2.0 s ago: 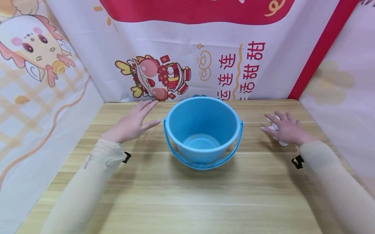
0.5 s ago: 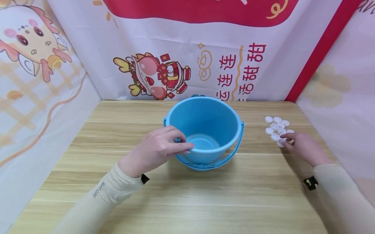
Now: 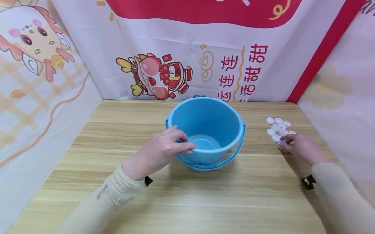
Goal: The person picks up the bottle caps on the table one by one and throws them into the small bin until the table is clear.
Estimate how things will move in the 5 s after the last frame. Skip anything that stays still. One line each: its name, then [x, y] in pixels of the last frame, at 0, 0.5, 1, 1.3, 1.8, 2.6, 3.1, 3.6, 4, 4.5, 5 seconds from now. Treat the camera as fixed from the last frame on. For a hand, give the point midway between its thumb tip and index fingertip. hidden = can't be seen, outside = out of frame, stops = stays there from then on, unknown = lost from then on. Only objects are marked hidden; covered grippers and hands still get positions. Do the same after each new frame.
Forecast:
white bottle cap: [282, 144] [282, 139] [274, 112] [256, 94] [220, 83] [199, 87] [196, 98] hidden hidden hidden hidden
right hand: [276, 143] [274, 137] [266, 111] [249, 94] [213, 83] [192, 87] [190, 89] [205, 85] [238, 92] [275, 120] [279, 133]

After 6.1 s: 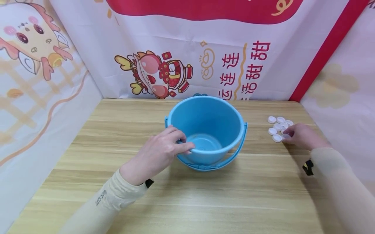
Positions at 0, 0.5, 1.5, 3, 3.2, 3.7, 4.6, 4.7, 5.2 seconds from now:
white bottle cap: [286, 136] [286, 136] [283, 116] [198, 89] [197, 91] hidden hidden hidden hidden
right hand: [279, 138] [279, 138] [276, 115] [191, 89] [189, 91] [190, 93] [239, 92] [249, 97] [274, 122]

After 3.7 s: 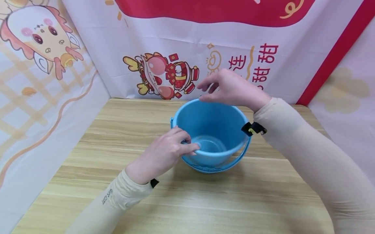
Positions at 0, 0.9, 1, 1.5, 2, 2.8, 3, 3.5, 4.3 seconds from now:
white bottle cap: [283, 142] [283, 142] [283, 142] [283, 142] [283, 143] [283, 142] [282, 141] [285, 138] [277, 98]
right hand: [195, 94] [245, 94] [255, 99] [280, 125] [278, 142] [278, 145] [278, 145] [279, 140] [271, 98]

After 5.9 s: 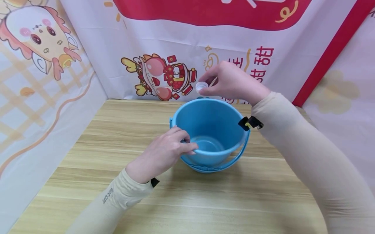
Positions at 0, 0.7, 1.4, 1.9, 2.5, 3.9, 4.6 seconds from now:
white bottle cap: [202, 87] [197, 126] hidden hidden hidden hidden hidden
white bottle cap: [297, 138] [297, 138] [297, 138] [297, 138] [297, 138] [297, 137] [302, 131]
right hand: [195, 88] [194, 93] [248, 75] [285, 97] [292, 136] [290, 138] [295, 132]

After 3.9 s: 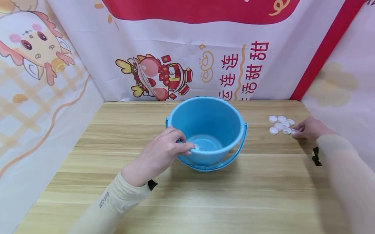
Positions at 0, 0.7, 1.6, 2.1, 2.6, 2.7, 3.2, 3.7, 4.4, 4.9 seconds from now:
white bottle cap: [295, 132] [300, 126] [236, 82] [206, 77] [202, 82] [201, 84] [200, 90] [204, 138] stops
right hand: [289, 133] [294, 127] [230, 85] [202, 79] [196, 84] [195, 84] [193, 92] [209, 91] [264, 95] [276, 121]

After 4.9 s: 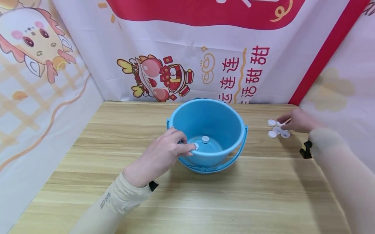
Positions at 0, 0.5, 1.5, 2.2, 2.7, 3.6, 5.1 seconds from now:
white bottle cap: [277, 130] [277, 130] [277, 129] [280, 106] [265, 88] [210, 75] [208, 151]
right hand: [275, 125] [273, 129] [271, 128] [273, 106] [260, 87] [205, 74] [197, 83]

